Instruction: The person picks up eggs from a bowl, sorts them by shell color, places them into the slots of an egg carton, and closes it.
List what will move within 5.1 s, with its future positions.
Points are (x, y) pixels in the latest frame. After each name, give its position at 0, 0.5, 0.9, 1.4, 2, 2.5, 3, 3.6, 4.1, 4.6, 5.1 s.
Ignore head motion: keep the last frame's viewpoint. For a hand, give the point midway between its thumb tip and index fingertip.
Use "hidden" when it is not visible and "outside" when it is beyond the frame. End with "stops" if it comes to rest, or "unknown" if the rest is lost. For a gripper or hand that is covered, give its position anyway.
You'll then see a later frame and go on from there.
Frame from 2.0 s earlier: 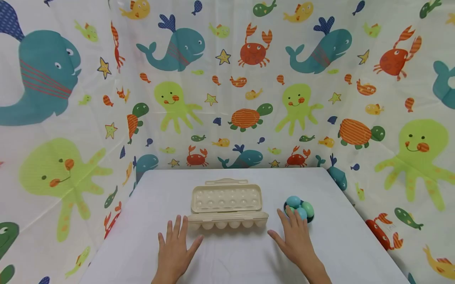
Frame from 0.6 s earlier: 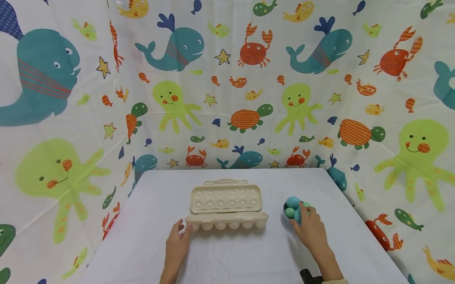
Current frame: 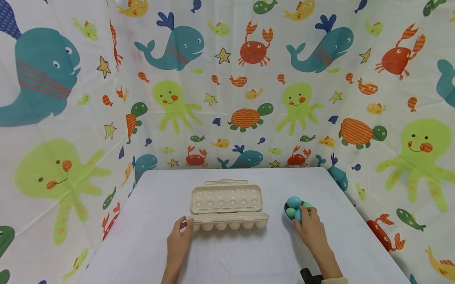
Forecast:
blue egg: (299, 215) (299, 215) (299, 215) (299, 215) (299, 214) (299, 213) (289, 207) (254, 205) (217, 211) (199, 219) (195, 223)
left hand: (183, 219) (183, 220) (183, 229) (184, 237) (183, 240) stops
right hand: (295, 215) (295, 214) (295, 213) (295, 214) (295, 213) (295, 212) (287, 205) (248, 205) (209, 213) (192, 221) (190, 224)

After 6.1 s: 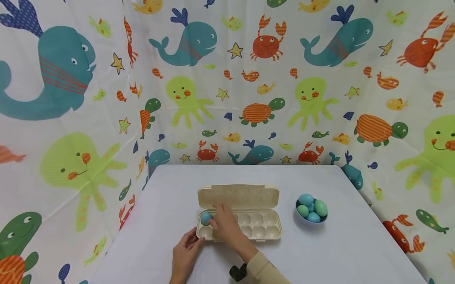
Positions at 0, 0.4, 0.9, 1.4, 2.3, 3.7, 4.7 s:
blue egg: (306, 200) (306, 200) (306, 200) (306, 200) (306, 200) (303, 198) (294, 185)
right hand: (207, 214) (216, 204) (232, 195) (267, 185) (299, 191) (298, 198) (289, 183)

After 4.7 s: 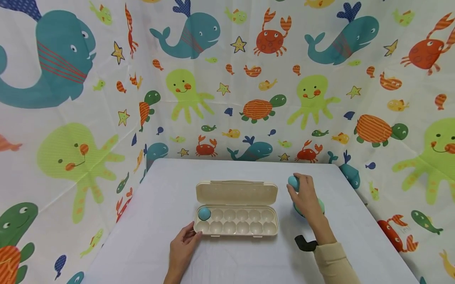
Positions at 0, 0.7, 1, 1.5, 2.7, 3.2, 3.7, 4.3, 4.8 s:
blue egg: (294, 183) (260, 188) (239, 197) (224, 204) (216, 213) stops
right hand: (289, 181) (252, 188) (230, 198) (216, 205) (211, 215) (214, 212) (219, 208) (236, 199) (263, 190)

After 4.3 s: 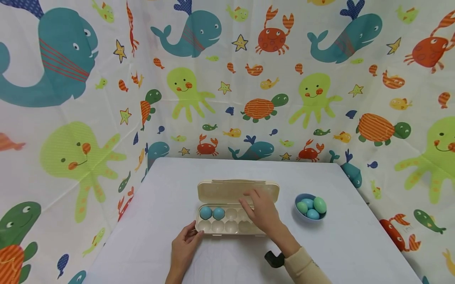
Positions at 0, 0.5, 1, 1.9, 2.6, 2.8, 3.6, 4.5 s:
green egg: (320, 205) (320, 205) (320, 205) (320, 205) (318, 203) (318, 203) (307, 192) (261, 197)
right hand: (238, 198) (265, 189) (292, 187) (317, 198) (315, 202) (316, 201) (304, 190) (256, 196)

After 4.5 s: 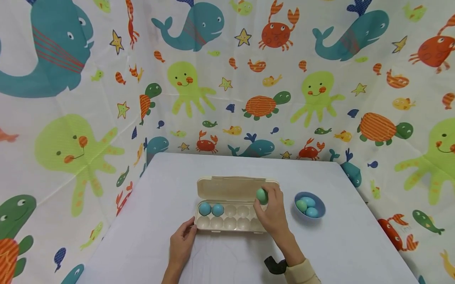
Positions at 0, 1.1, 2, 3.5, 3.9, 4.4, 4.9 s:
green egg: (262, 196) (206, 216) (203, 220) stops
right hand: (256, 194) (199, 217) (196, 221) (225, 208) (245, 203) (275, 203) (293, 203)

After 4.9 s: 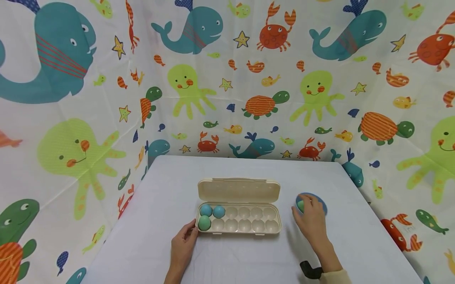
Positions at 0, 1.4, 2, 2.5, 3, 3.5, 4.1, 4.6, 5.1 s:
green egg: (301, 205) (301, 205) (301, 205) (303, 202) (296, 200) (279, 201) (252, 205) (227, 212) (216, 219)
right hand: (294, 203) (299, 204) (301, 202) (303, 200) (296, 198) (278, 200) (249, 204) (222, 213) (211, 219)

